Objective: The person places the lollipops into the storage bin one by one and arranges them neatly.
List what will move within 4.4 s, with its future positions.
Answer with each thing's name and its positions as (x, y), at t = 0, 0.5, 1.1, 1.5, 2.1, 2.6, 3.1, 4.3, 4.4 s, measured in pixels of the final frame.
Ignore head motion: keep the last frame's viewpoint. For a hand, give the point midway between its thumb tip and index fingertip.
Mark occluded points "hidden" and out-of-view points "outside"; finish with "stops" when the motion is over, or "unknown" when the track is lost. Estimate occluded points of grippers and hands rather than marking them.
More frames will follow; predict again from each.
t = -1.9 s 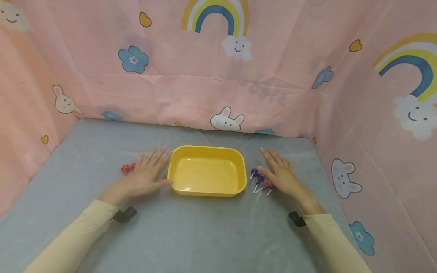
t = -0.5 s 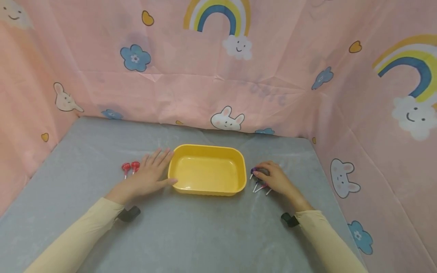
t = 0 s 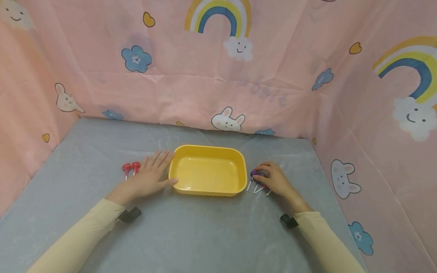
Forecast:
purple lollipop: (253, 177) (253, 177) (253, 176) (256, 169) (252, 159) (242, 155) (229, 154) (205, 153) (203, 153)
right hand: (259, 173) (260, 173) (260, 172) (263, 165) (260, 155) (249, 152) (237, 152) (212, 150) (210, 151)

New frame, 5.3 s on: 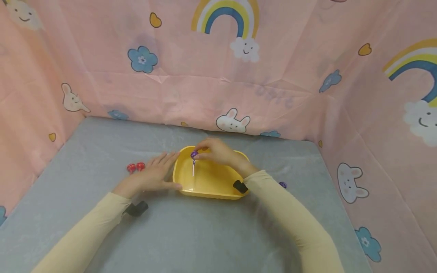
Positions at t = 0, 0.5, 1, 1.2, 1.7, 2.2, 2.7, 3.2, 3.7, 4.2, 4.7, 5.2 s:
purple lollipop: (194, 158) (190, 160) (187, 162) (186, 163) (185, 165) (185, 166) (185, 167) stops
right hand: (200, 155) (196, 156) (193, 159) (192, 160) (191, 163) (190, 163) (189, 164) (189, 165) (189, 166) (189, 166) (189, 165) (193, 164)

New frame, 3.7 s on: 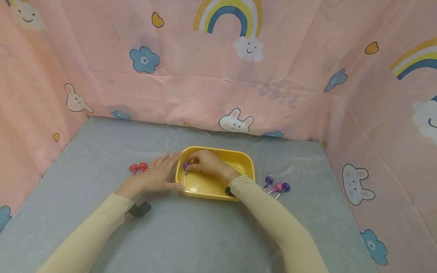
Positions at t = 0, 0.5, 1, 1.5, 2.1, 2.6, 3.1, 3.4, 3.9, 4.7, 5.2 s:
right hand: (191, 166) (192, 167) (191, 166) (196, 165) (204, 159) (220, 166) (240, 173) (254, 169) (266, 169) (273, 174) (274, 178)

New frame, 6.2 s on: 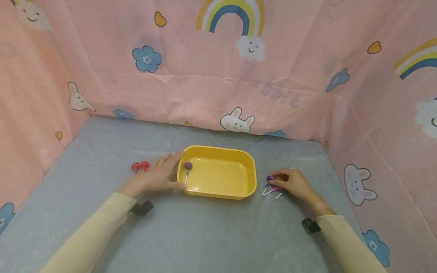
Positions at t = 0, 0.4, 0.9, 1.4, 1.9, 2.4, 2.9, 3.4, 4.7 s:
purple lollipop: (269, 181) (269, 182) (269, 182) (269, 181) (268, 176) (268, 168) (264, 162) (253, 157) (228, 153)
right hand: (276, 179) (276, 179) (276, 178) (276, 178) (275, 173) (275, 166) (271, 159) (260, 155) (235, 148)

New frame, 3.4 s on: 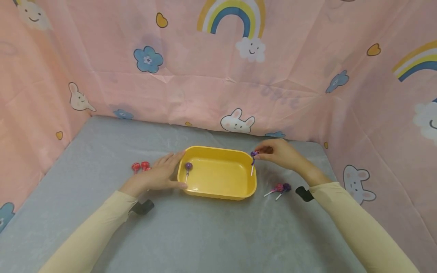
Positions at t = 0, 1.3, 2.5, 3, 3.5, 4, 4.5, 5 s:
purple lollipop: (253, 158) (229, 153) (205, 156) (202, 159) (200, 163) (198, 164) (197, 166) (197, 168)
right hand: (260, 155) (235, 149) (211, 153) (208, 157) (205, 159) (205, 160) (203, 165) (203, 166)

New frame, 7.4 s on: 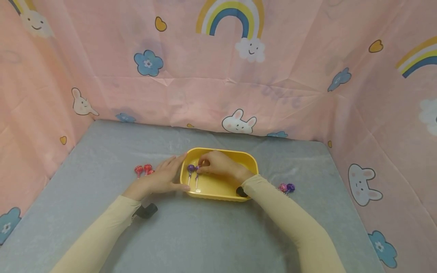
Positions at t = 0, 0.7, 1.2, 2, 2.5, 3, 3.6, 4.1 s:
right hand: (204, 169) (206, 166) (213, 162) (252, 160) (269, 166) (281, 171) (290, 179) (294, 183)

